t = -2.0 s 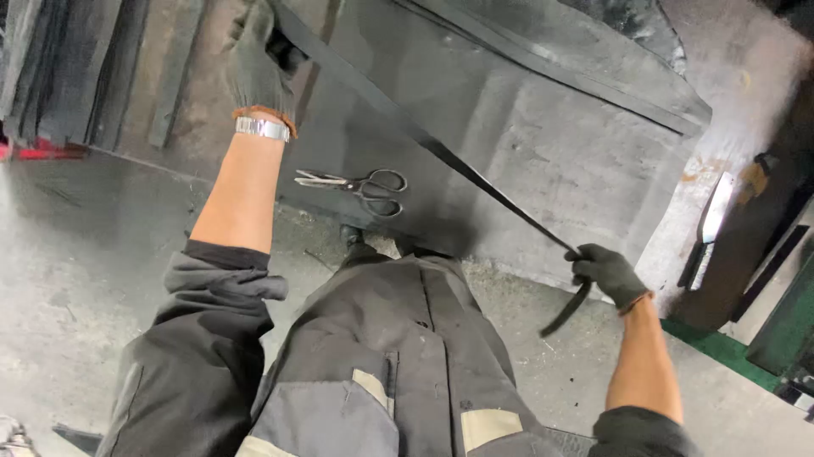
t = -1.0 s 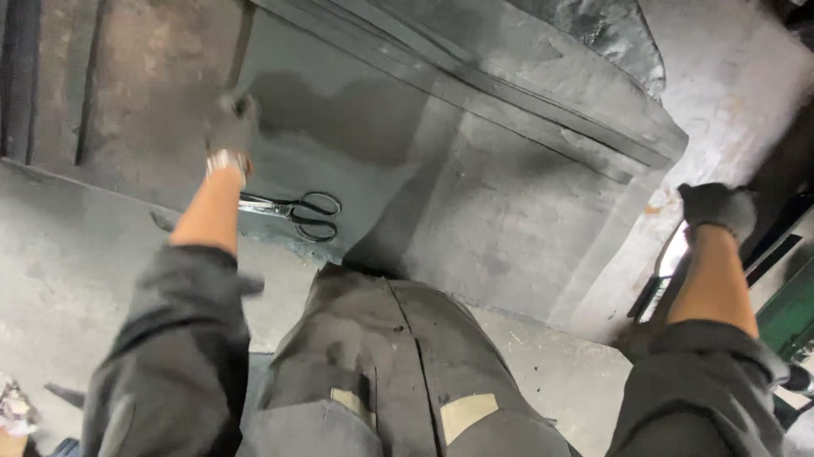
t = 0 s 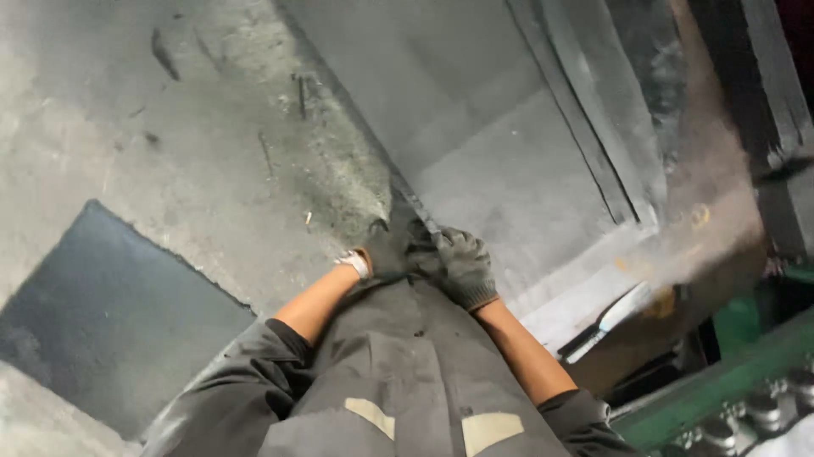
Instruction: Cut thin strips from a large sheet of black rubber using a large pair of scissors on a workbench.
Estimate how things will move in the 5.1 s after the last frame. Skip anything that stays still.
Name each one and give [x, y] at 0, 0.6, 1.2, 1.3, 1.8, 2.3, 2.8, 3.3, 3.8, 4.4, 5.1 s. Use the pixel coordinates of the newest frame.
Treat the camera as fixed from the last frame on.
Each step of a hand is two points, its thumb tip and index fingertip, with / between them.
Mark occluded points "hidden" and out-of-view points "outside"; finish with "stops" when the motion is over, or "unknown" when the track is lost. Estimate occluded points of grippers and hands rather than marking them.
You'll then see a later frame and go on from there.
large metal scissors with black handles: [426, 226] [397, 268] [403, 281] [399, 282] [396, 276] [389, 282] [379, 266] [363, 249] [368, 246] stops
left hand: [418, 259]/[415, 242] [419, 274]/[417, 262] [374, 232]/[378, 236] [375, 232]/[376, 236] [380, 236]/[372, 239] [387, 252]/[378, 240] [368, 227]/[372, 234] [368, 228]/[371, 235] [370, 229]/[373, 237] [369, 229]/[373, 236] [366, 222]/[369, 231]
right hand: [428, 257]/[437, 232] [420, 281]/[432, 263] [441, 307]/[466, 314] [442, 309]/[458, 308] [436, 301]/[442, 300] [426, 297]/[438, 307] [420, 295]/[432, 300] [403, 279]/[415, 287] stops

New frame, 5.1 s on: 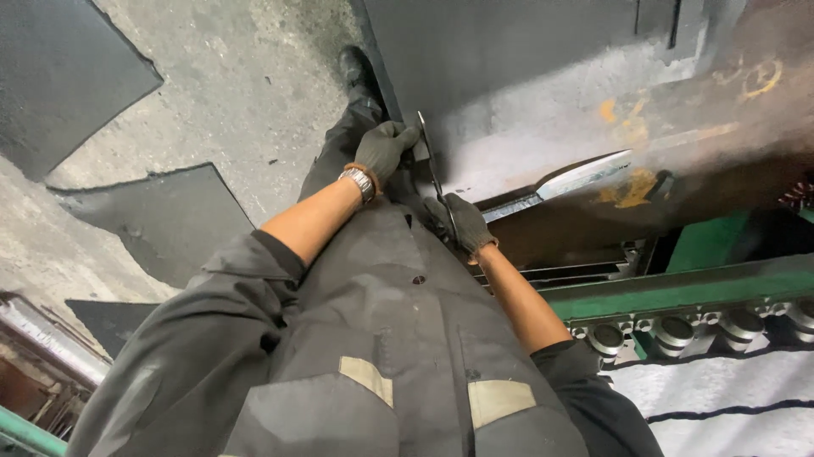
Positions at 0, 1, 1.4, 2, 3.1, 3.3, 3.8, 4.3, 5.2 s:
large metal scissors with black handles: [435, 180] [429, 159] [429, 153] [425, 123] [418, 94] [418, 101] [426, 120] [433, 121] [425, 128]
long thin black rubber strip: [407, 133] [411, 123] [413, 124] [413, 118] [407, 102] stops
left hand: [415, 129]/[413, 139] [402, 99]/[400, 104] [403, 98]/[407, 103] [409, 104]/[412, 113] [401, 77]/[407, 86] [403, 81]/[402, 90] [398, 64]/[396, 68] [411, 80]/[414, 90] [397, 61]/[391, 63]
right hand: [429, 204]/[444, 207] [420, 184]/[436, 186] [424, 179]/[430, 187] [440, 149]/[427, 162] [431, 116]/[418, 132] [426, 128]/[424, 135] [427, 149]/[431, 150] [437, 153]/[440, 141] [423, 149]/[432, 157]

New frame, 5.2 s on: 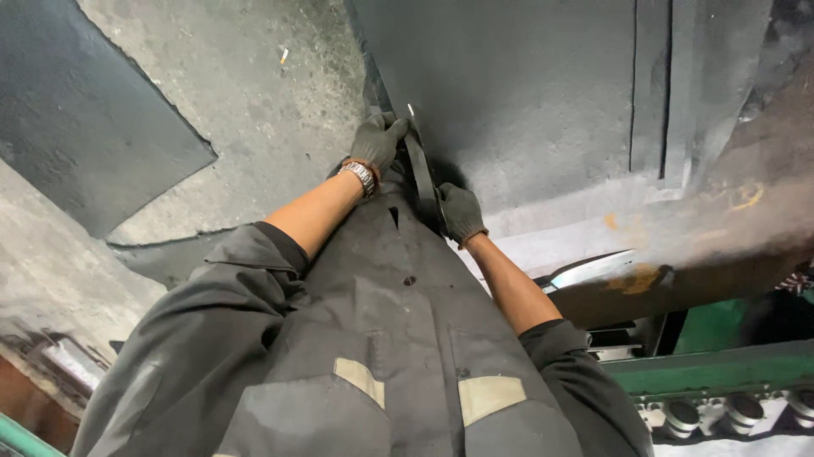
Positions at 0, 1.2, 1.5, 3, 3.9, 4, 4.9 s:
large metal scissors with black handles: [429, 175] [422, 158] [419, 157] [415, 142] [421, 141] [418, 143] [411, 116]
long thin black rubber strip: [415, 150] [409, 145] [401, 139] [402, 133] [404, 122] [400, 120] [395, 106]
left hand: [402, 120]/[396, 121] [407, 139]/[406, 148] [390, 107]/[386, 104] [390, 101]/[393, 106] [387, 79]/[387, 82] [384, 79]/[385, 81] [381, 54]/[383, 72]
right hand: [427, 194]/[436, 200] [418, 184]/[424, 181] [421, 181]/[421, 187] [422, 175]/[419, 176] [424, 159]/[427, 168] [427, 163]/[429, 170] [415, 142]/[410, 153]

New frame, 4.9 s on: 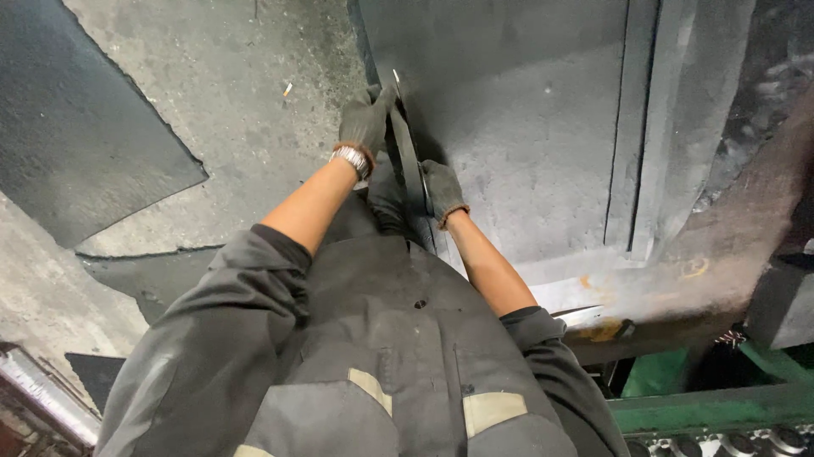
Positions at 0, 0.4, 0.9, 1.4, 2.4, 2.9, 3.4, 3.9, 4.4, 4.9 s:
large metal scissors with black handles: [415, 142] [410, 138] [418, 134] [416, 152] [410, 122] [425, 148] [408, 146] [406, 142] [408, 130] [406, 118]
long thin black rubber strip: [402, 133] [398, 137] [409, 143] [410, 155] [405, 145] [420, 172] [398, 150] [396, 153] [400, 150] [399, 145]
left hand: [392, 86]/[392, 102] [387, 86]/[385, 93] [403, 94]/[410, 103] [405, 118]/[399, 127] [400, 102]/[400, 107] [418, 135]/[408, 142] [385, 95]/[377, 93] [387, 98]/[384, 94] [395, 98]/[395, 104] [392, 91]/[384, 95]
right hand: [418, 167]/[412, 176] [417, 165]/[418, 168] [419, 159]/[426, 165] [422, 177]/[419, 186] [408, 165]/[418, 161] [429, 166]/[412, 167] [412, 171]/[414, 175] [407, 172]/[413, 174] [410, 161]/[418, 163] [406, 149]/[412, 153]

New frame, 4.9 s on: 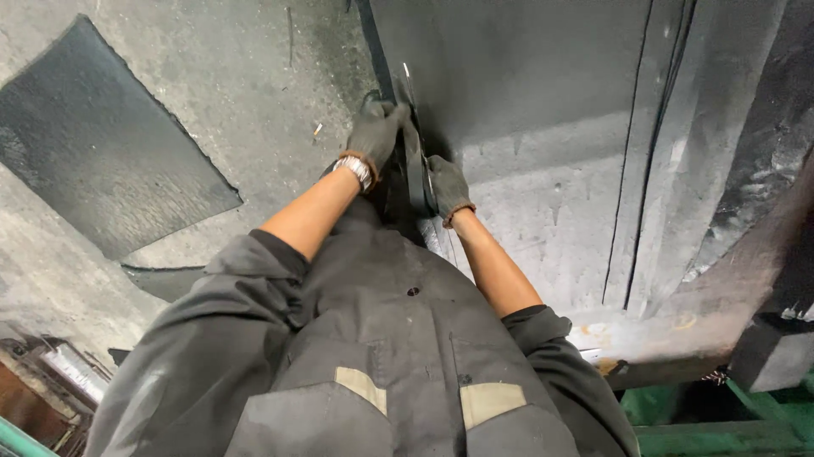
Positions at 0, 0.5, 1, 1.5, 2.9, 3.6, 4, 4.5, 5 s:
large metal scissors with black handles: [420, 137] [420, 139] [430, 160] [436, 172] [423, 142] [414, 102] [414, 102] [413, 61] [408, 72]
long thin black rubber strip: [413, 163] [411, 155] [423, 173] [426, 181] [420, 152] [419, 132] [414, 127] [423, 117] [408, 105]
left hand: [406, 111]/[399, 115] [400, 86]/[395, 87] [407, 104]/[407, 106] [416, 117]/[408, 121] [397, 70]/[397, 77] [391, 42]/[389, 43] [392, 42]/[392, 47] [399, 52]/[402, 61] [387, 9]/[387, 13]
right hand: [419, 166]/[425, 171] [424, 168]/[428, 170] [433, 180]/[431, 180] [431, 197]/[436, 193] [419, 162]/[430, 169] [416, 136]/[423, 140] [413, 134]/[423, 142] [417, 96]/[419, 107] [402, 107]/[414, 115]

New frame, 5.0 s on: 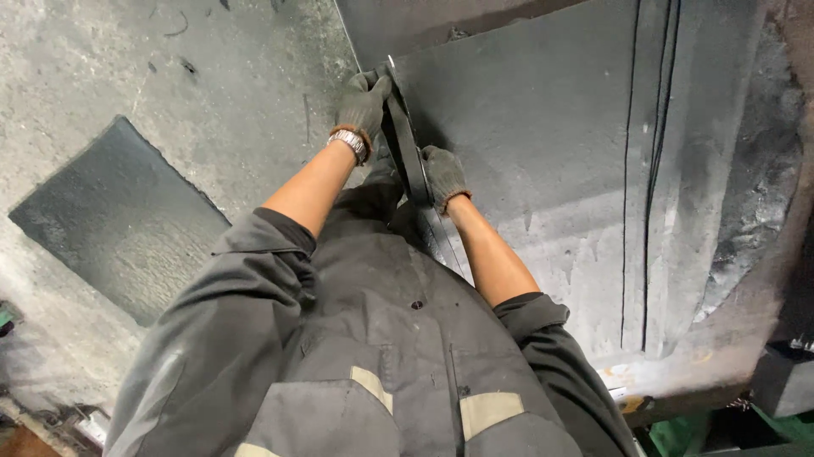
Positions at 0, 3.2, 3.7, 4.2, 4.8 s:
large metal scissors with black handles: [410, 127] hidden hidden hidden [495, 288]
long thin black rubber strip: [407, 159] outside stops

